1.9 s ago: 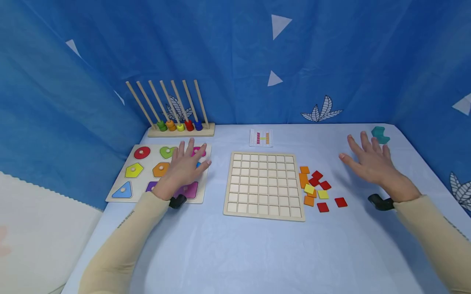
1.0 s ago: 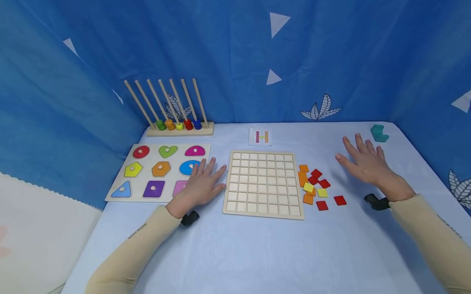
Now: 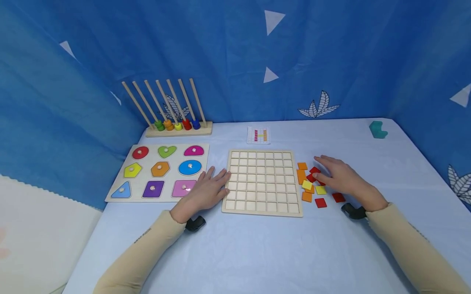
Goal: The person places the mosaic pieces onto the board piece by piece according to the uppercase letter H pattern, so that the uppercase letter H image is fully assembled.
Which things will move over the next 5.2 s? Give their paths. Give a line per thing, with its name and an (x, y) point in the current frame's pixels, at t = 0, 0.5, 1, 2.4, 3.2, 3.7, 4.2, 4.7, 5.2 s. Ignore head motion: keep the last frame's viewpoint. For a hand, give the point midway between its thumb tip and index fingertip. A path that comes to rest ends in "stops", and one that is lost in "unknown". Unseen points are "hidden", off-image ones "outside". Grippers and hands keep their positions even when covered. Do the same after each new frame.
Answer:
red square tile: (315, 171) (315, 171) (316, 170) (318, 168) (319, 168) (315, 165) (299, 161) (283, 158) (269, 159)
right hand: (315, 169) (314, 170) (316, 172) (320, 170) (322, 171) (316, 168) (300, 164) (284, 160) (269, 162)

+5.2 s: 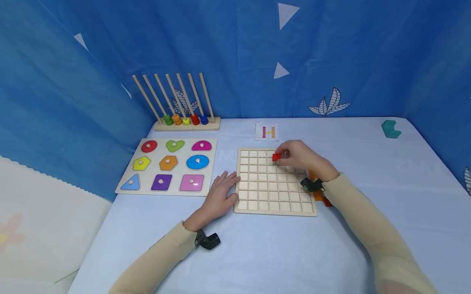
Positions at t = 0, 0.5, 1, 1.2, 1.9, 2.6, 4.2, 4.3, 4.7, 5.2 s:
red square tile: (277, 157) (270, 159) (266, 157) (265, 158) (263, 158) stops
right hand: (277, 159) (270, 160) (266, 159) (266, 160) (264, 161) (263, 162) (325, 175) stops

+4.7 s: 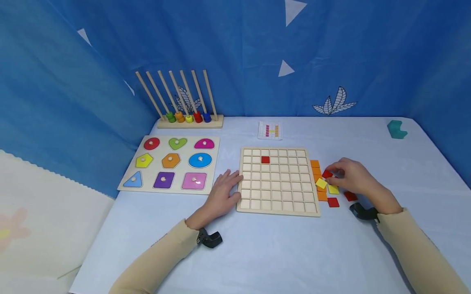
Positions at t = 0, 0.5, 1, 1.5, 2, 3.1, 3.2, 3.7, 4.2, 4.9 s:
red square tile: (327, 174) (327, 174) (328, 173) (326, 170) (309, 161) (274, 160) (273, 160) (272, 163) (268, 166) (266, 166)
right hand: (327, 178) (328, 178) (329, 177) (327, 173) (309, 164) (274, 163) (273, 163) (271, 165) (267, 168) (266, 168)

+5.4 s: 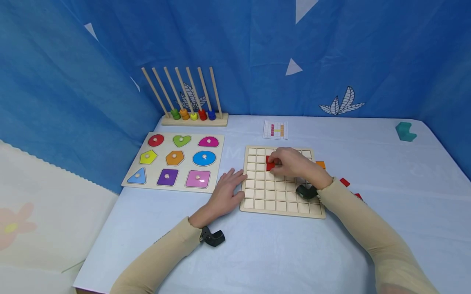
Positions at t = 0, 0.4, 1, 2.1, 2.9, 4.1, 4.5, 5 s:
red square tile: (344, 182) (344, 182) hidden (345, 180) (346, 180) (314, 166) (291, 166) (278, 168)
right hand: (270, 169) (270, 168) (291, 164) (348, 183) (349, 184) (316, 170) (293, 169) (279, 171)

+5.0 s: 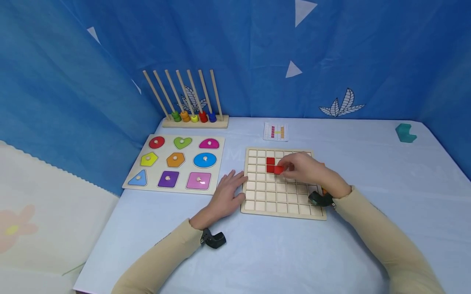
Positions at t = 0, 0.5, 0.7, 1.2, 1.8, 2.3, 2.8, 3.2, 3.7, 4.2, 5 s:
red square tile: (278, 170) (275, 171) (273, 173) (272, 175) stops
right hand: (280, 173) (276, 174) (274, 176) (273, 177) (273, 178) (272, 178) (277, 177) (310, 177) (350, 190) (360, 204) (360, 204)

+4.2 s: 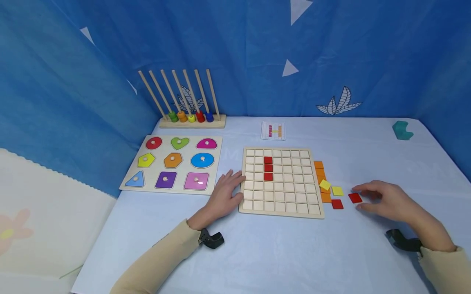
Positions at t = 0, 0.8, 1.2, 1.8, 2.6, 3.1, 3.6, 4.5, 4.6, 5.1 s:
red square tile: (355, 198) (355, 198) (356, 198) (356, 198) (356, 197) (355, 196) (330, 174) (283, 172) (280, 172) (274, 176)
right hand: (357, 202) (357, 202) (357, 202) (358, 202) (360, 202) (358, 201) (335, 179) (285, 175) (281, 174) (275, 181)

